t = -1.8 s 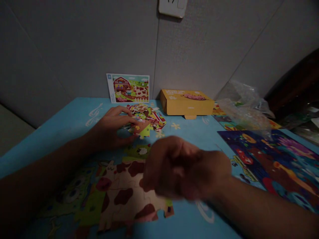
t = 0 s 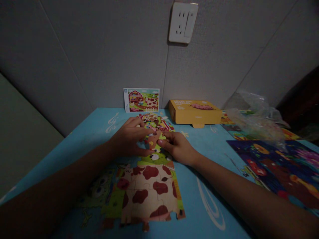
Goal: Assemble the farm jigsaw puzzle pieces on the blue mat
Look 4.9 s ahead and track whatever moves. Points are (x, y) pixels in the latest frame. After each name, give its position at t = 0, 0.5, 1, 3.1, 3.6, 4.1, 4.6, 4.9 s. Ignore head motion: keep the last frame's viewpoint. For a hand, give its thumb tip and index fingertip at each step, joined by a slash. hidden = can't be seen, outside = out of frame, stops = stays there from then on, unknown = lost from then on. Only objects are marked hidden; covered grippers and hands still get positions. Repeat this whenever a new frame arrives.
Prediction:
peach and green puzzle piece: (155, 141) (153, 140) (154, 139) (159, 125) hidden hidden hidden hidden
green puzzle piece with pale pink patch: hidden hidden hidden (143, 127) (162, 128) (165, 121) (164, 124) (164, 124)
left hand: (151, 148)/(154, 134) (153, 155)/(147, 138) (152, 152)/(148, 136) (148, 134)/(143, 122) (142, 133)/(138, 121) (140, 134)/(137, 128) (141, 133)/(138, 117) (152, 144)/(156, 121)
right hand: (154, 143)/(158, 147) (155, 140)/(165, 147) (156, 137)/(165, 145) (161, 128)/(162, 131) (165, 127)/(170, 133) (170, 123)/(170, 122) (166, 124)/(168, 126) (156, 136)/(160, 143)

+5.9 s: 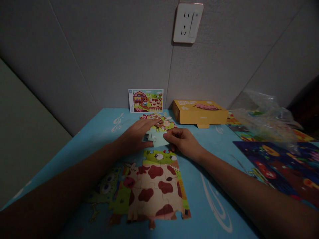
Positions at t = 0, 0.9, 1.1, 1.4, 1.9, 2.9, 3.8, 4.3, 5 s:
pale blue puzzle piece: (160, 138) (159, 125) (159, 125) (159, 125) (159, 125) (159, 125) hidden hidden hidden
left hand: (153, 141)/(160, 121) (151, 139)/(143, 132) (151, 140)/(148, 128) (152, 141)/(145, 134) (146, 131)/(148, 124) (148, 131)/(147, 124) (151, 130)/(155, 133) (135, 119)/(136, 120) (150, 133)/(152, 119)
right hand: (163, 135)/(170, 144) (169, 127)/(169, 131) (169, 128)/(169, 133) (169, 128)/(170, 133) (169, 128)/(169, 133) (165, 130)/(168, 137) (168, 134)/(163, 131) (167, 131)/(170, 126) (169, 128)/(173, 128)

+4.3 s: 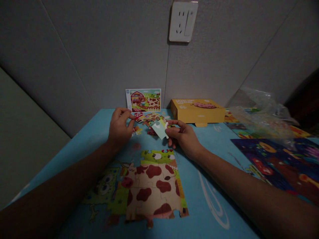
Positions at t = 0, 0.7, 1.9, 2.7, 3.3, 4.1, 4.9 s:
left hand: (132, 119)/(134, 120) (148, 133)/(150, 119) (152, 141)/(159, 130) (153, 140)/(157, 138) (142, 127)/(145, 120) (134, 125)/(138, 125) (149, 129)/(153, 124)
right hand: (164, 131)/(167, 125) (167, 128)/(170, 127) (172, 127)/(172, 123) (166, 134)/(166, 130) (166, 133)/(168, 134) (165, 136)/(160, 129) (168, 136)/(161, 135)

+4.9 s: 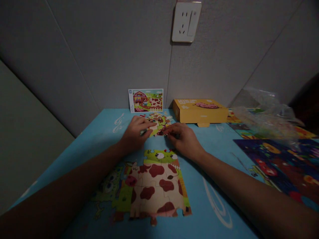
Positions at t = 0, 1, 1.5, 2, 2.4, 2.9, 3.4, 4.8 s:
red barn puzzle piece: hidden (158, 121) (163, 124) hidden hidden hidden hidden hidden
cream and green puzzle piece: hidden hidden hidden (166, 131) (166, 131) (165, 131) (143, 124) hidden
left hand: (152, 129)/(156, 124) (145, 131)/(153, 120) (142, 136)/(158, 118) unknown
right hand: (170, 136)/(163, 135) (167, 137)/(170, 123) (167, 132)/(169, 121) (168, 137)/(167, 131) (168, 138)/(167, 127) (164, 139)/(168, 123) (167, 136)/(172, 124) (164, 138)/(170, 119)

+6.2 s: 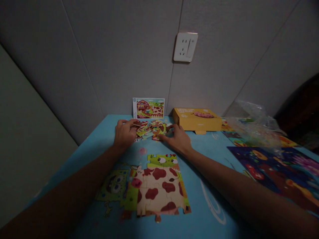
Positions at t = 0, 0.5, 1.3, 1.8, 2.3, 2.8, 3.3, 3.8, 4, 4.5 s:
brown and lime puzzle piece: hidden hidden hidden hidden (160, 129) (149, 124) (142, 128) hidden hidden hidden
puzzle piece with red tractor: hidden hidden hidden hidden hidden hidden hidden hidden (165, 145) (167, 152)
right hand: (159, 136)/(168, 130) (156, 142)/(157, 132) (156, 137)/(162, 123) (161, 135)/(163, 127) (166, 125)/(165, 124) (175, 123)/(172, 122) (169, 134)/(170, 127) unknown

